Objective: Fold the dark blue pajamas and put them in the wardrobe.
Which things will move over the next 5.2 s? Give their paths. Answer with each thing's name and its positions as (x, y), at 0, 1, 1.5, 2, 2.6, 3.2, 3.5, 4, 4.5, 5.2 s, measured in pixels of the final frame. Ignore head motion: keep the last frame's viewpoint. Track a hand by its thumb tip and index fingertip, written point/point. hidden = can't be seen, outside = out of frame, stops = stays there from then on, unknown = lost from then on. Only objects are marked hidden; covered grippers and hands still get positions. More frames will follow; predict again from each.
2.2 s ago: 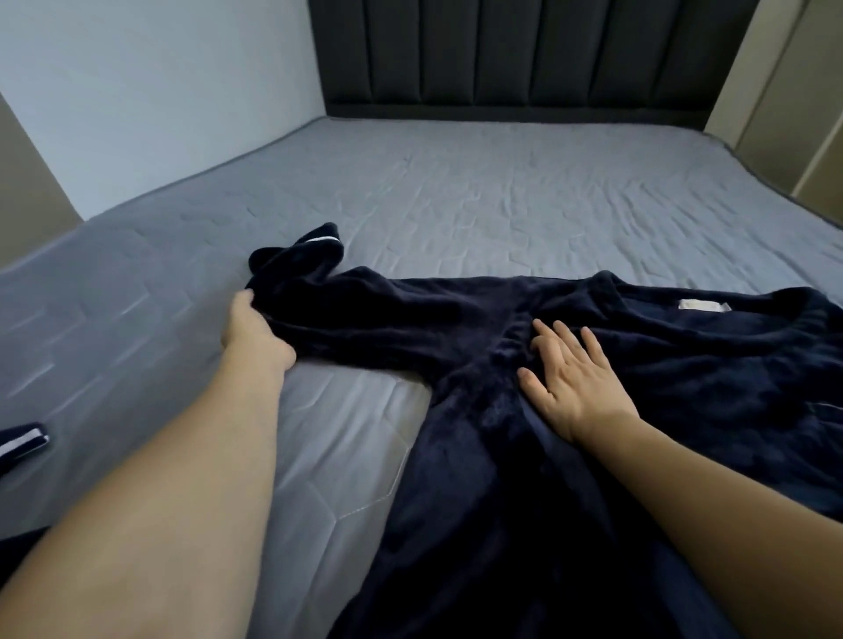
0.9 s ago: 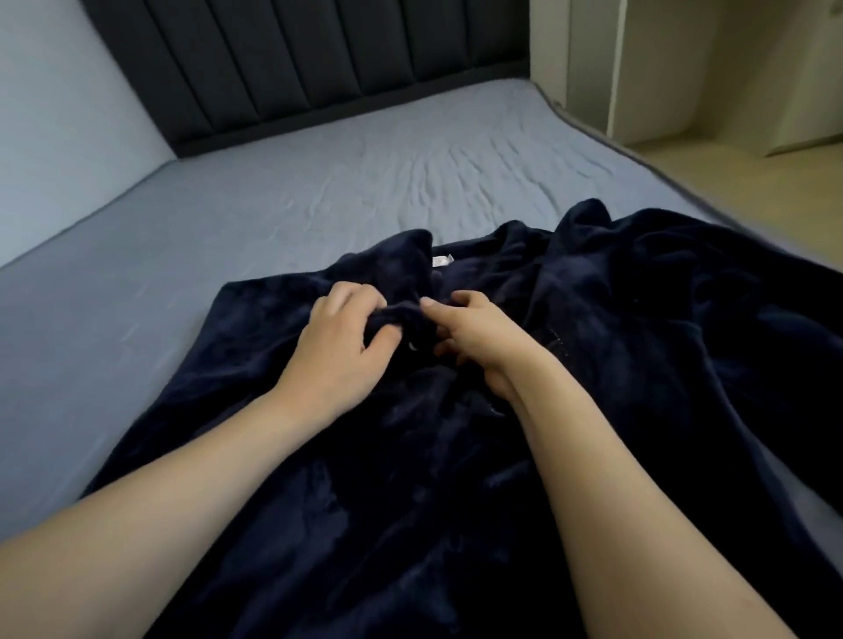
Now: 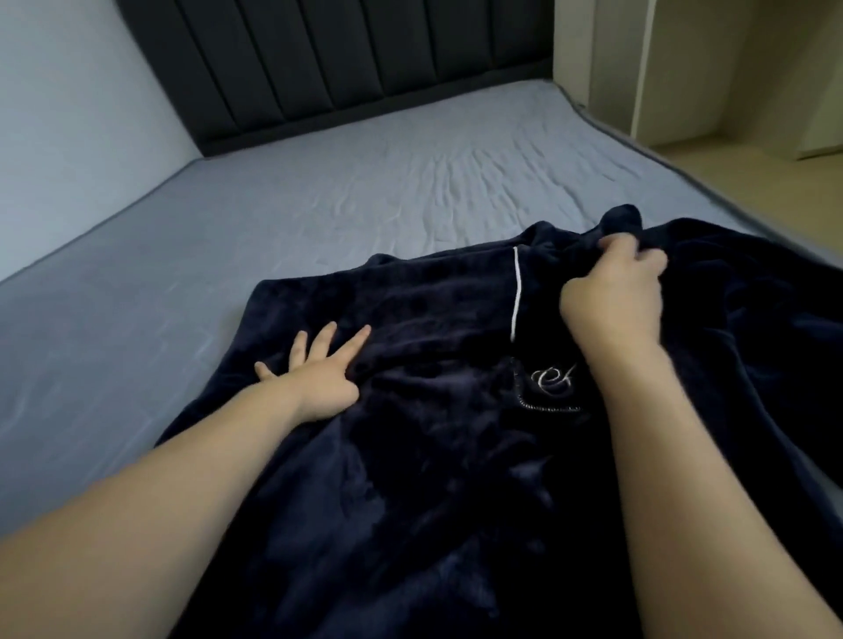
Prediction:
dark blue velvet pajama top: (448, 455) (460, 550) (512, 596) outside (567, 541) (436, 486) (450, 470) (453, 470) (445, 540) outside
left hand: (353, 397)/(372, 330) (433, 440)/(409, 381) (566, 474)/(513, 412) outside (374, 167)/(365, 163) (242, 352)/(219, 340) (399, 290)/(392, 271) (335, 322)/(310, 297) (269, 468)/(243, 423) outside
right hand: (600, 285)/(612, 244) (503, 391)/(523, 337) outside outside (697, 190)/(715, 140) (574, 360)/(600, 314) (462, 300)/(483, 263) (550, 288)/(598, 254) (594, 422)/(618, 360) unknown

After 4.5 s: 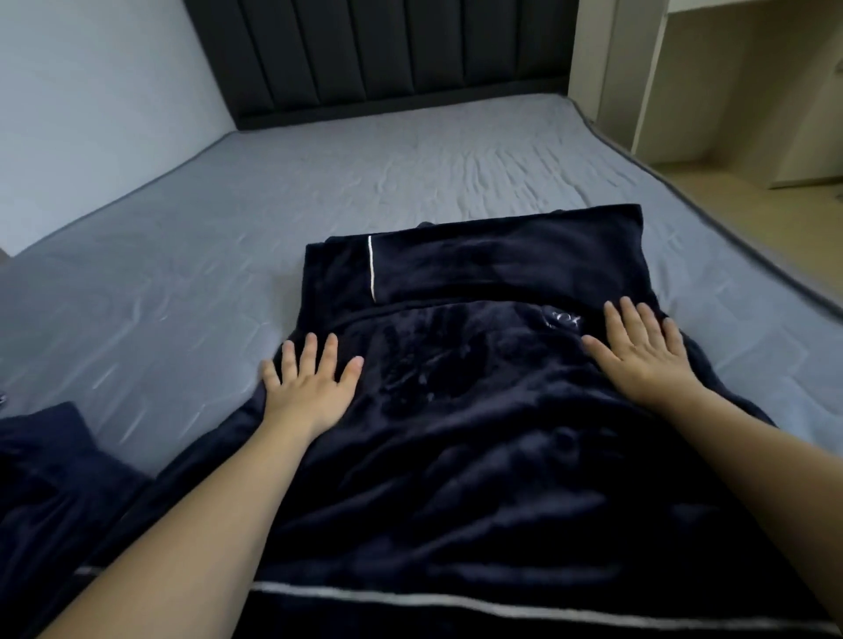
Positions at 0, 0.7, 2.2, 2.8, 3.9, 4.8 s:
dark blue velvet pajama top: (481, 415) (495, 517) (464, 395) (476, 403) (473, 400) (379, 433)
left hand: (358, 358)/(330, 333) outside/(364, 613) (217, 285)/(222, 288) (399, 291)/(391, 288) (393, 342)/(375, 307) (271, 431)/(293, 437)
right hand: (590, 339)/(609, 303) outside/(554, 621) (637, 207)/(625, 198) (587, 277)/(598, 280) (565, 304)/(582, 279) (242, 356)/(308, 361)

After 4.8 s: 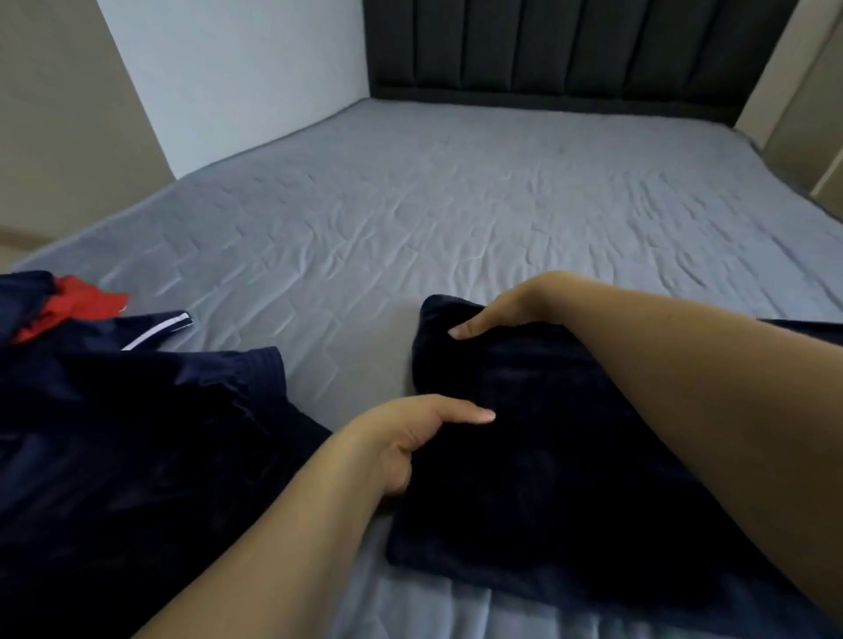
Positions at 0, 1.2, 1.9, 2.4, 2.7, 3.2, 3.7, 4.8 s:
dark blue velvet pajama top: (606, 468) outside (657, 592) (502, 503) (498, 494) (535, 518) (683, 562) outside
right hand: (447, 337)/(485, 355) outside (760, 305)/(730, 297) (533, 315)/(535, 328) (547, 325)/(556, 334) (547, 331)/(564, 358) (754, 380)/(720, 441) (773, 456)/(747, 422)

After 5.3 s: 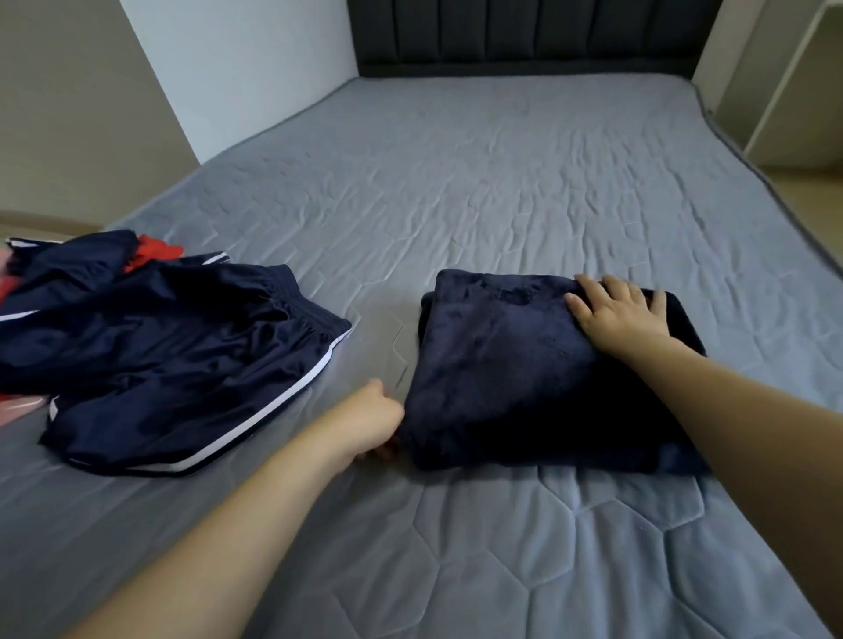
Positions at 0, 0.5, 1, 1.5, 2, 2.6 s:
dark blue velvet pajama top: (547, 375) (567, 369) outside hidden hidden hidden
left hand: (398, 409)/(397, 419) (478, 291)/(453, 312) outside unknown
right hand: (566, 296)/(581, 277) (616, 299)/(612, 338) outside unknown

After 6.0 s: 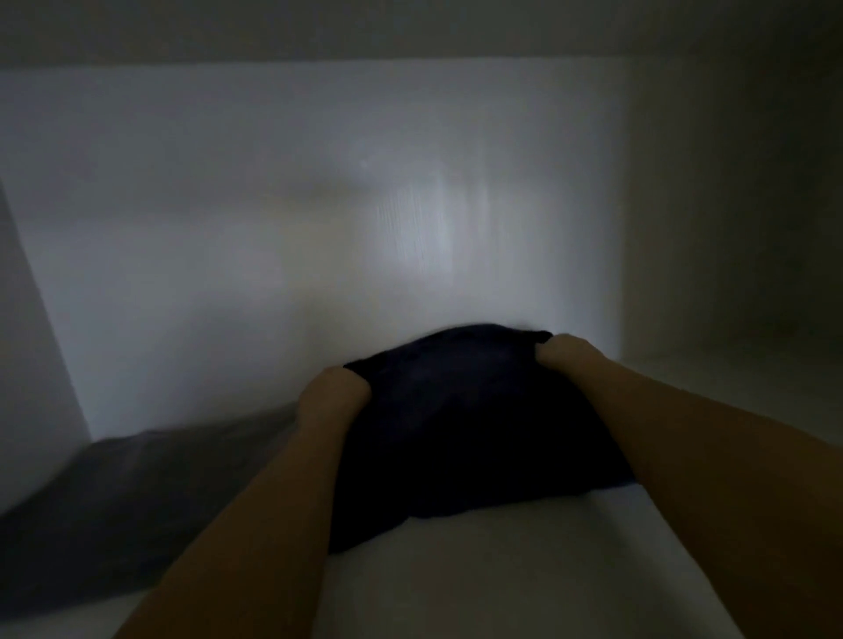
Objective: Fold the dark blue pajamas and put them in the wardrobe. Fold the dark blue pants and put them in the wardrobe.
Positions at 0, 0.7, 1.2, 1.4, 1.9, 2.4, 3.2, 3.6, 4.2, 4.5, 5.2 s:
dark blue velvet pajama top: (468, 428) (524, 438) stops
left hand: (349, 385)/(339, 385) (779, 260)/(721, 152) unknown
right hand: (531, 348)/(546, 348) outside unknown

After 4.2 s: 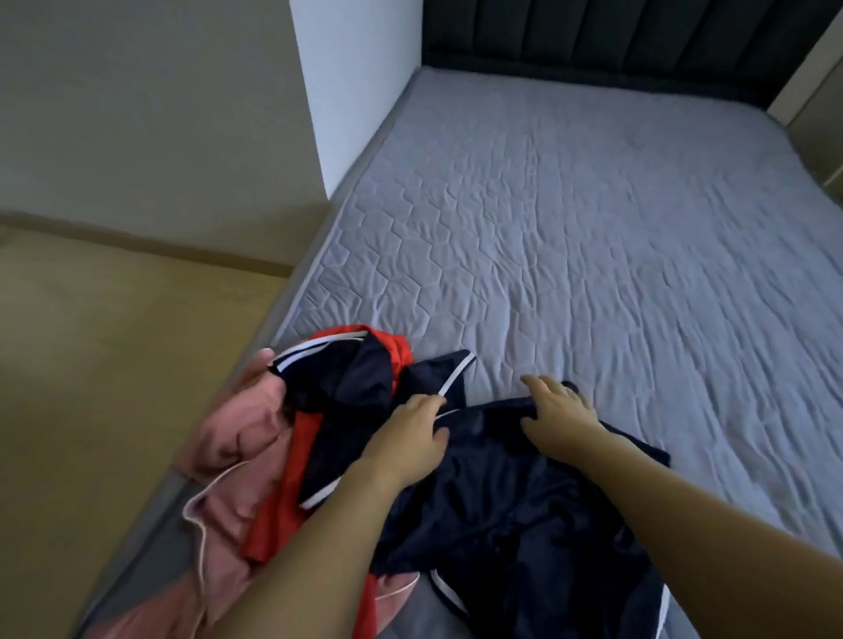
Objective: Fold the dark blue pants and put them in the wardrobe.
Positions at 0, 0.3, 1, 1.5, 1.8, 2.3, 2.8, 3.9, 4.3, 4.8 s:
dark blue pants with white stripes: (481, 501) (481, 501) (521, 525) (646, 507) (643, 527) (696, 573) (597, 520) outside hidden hidden
left hand: (444, 427)/(442, 398) (460, 477)/(463, 434) (563, 458)/(552, 451) (685, 420)/(647, 406) (668, 474)/(662, 474) (783, 514)/(783, 497) (718, 570)/(699, 533) outside unknown
right hand: (521, 416)/(525, 371) (528, 454)/(555, 417) (631, 486)/(632, 464) (807, 428)/(790, 410) (790, 494)/(778, 481) (839, 496)/outside (797, 513)/(794, 543) outside unknown

